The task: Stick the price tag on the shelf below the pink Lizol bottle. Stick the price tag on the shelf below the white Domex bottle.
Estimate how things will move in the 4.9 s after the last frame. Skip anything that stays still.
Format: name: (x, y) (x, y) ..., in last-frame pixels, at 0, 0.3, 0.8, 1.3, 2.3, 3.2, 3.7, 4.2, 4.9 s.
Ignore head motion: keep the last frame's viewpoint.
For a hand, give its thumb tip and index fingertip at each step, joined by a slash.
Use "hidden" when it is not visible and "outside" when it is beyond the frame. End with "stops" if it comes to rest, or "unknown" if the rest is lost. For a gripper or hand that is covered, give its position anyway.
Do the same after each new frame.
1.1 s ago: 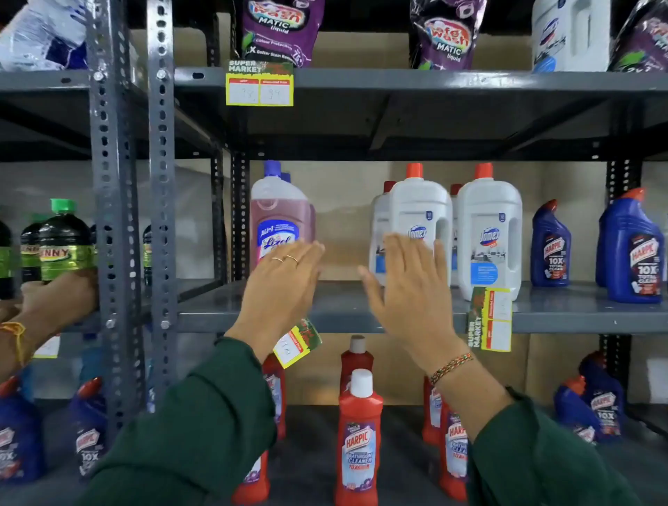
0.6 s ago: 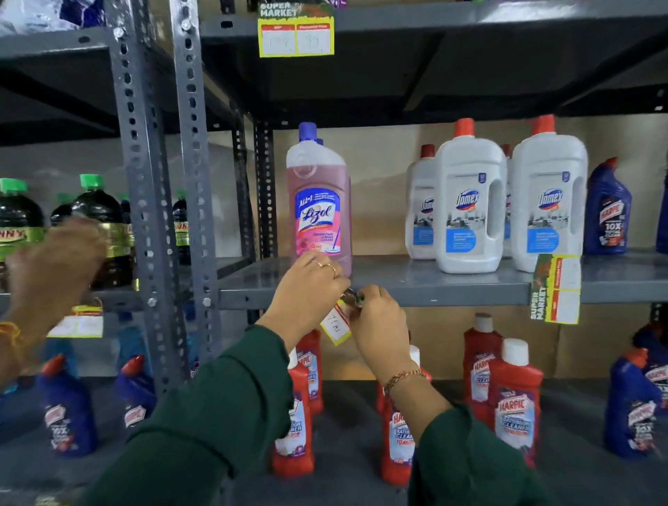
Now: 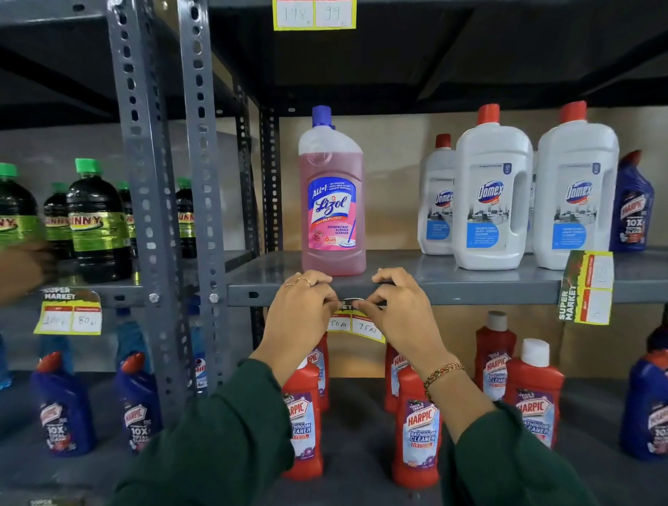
yellow supermarket price tag (200/160): (587, 287) (587, 287) (587, 287) (587, 287) (584, 301) (602, 303) (601, 303) (597, 303) (595, 303)
left hand: (334, 301)/(333, 303) (331, 305)/(332, 308) (335, 286)/(333, 278) (326, 277)/(328, 272) (585, 287)/(576, 279) (584, 277)/(578, 291) (588, 279)/(569, 273) (572, 276)/(569, 276) outside
right hand: (358, 304)/(369, 306) (352, 305)/(366, 308) (349, 285)/(374, 285) (368, 282)/(379, 280) (596, 281)/(578, 282) (606, 280)/(621, 287) (610, 275)/(612, 282) (620, 279)/(612, 282) outside

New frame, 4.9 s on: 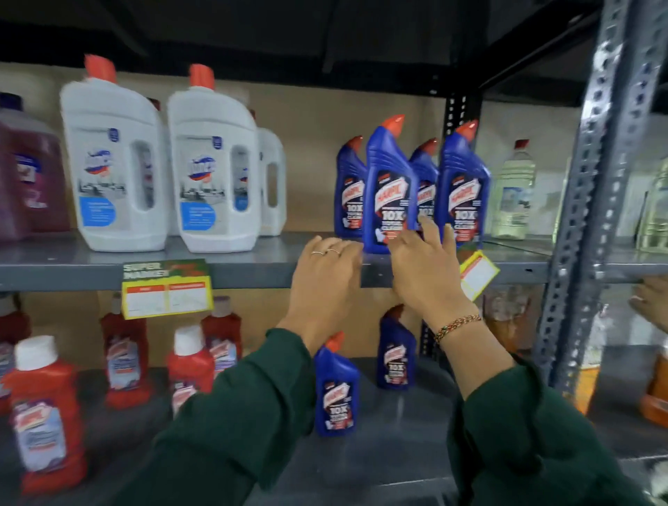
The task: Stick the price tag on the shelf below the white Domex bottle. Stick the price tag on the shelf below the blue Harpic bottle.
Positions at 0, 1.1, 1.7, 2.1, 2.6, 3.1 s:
yellow supermarket price tag (120/100): (474, 273) (446, 308) (443, 290) stops
left hand: (352, 266)/(352, 257) (449, 283)/(430, 293) (441, 264)/(431, 278) (442, 265)/(429, 273) (445, 260)/(429, 257) (429, 261)/(425, 253)
right hand: (406, 263)/(398, 248) (462, 287)/(471, 292) (462, 267)/(467, 269) (464, 264)/(467, 265) (460, 261)/(463, 256) (478, 265)/(465, 255)

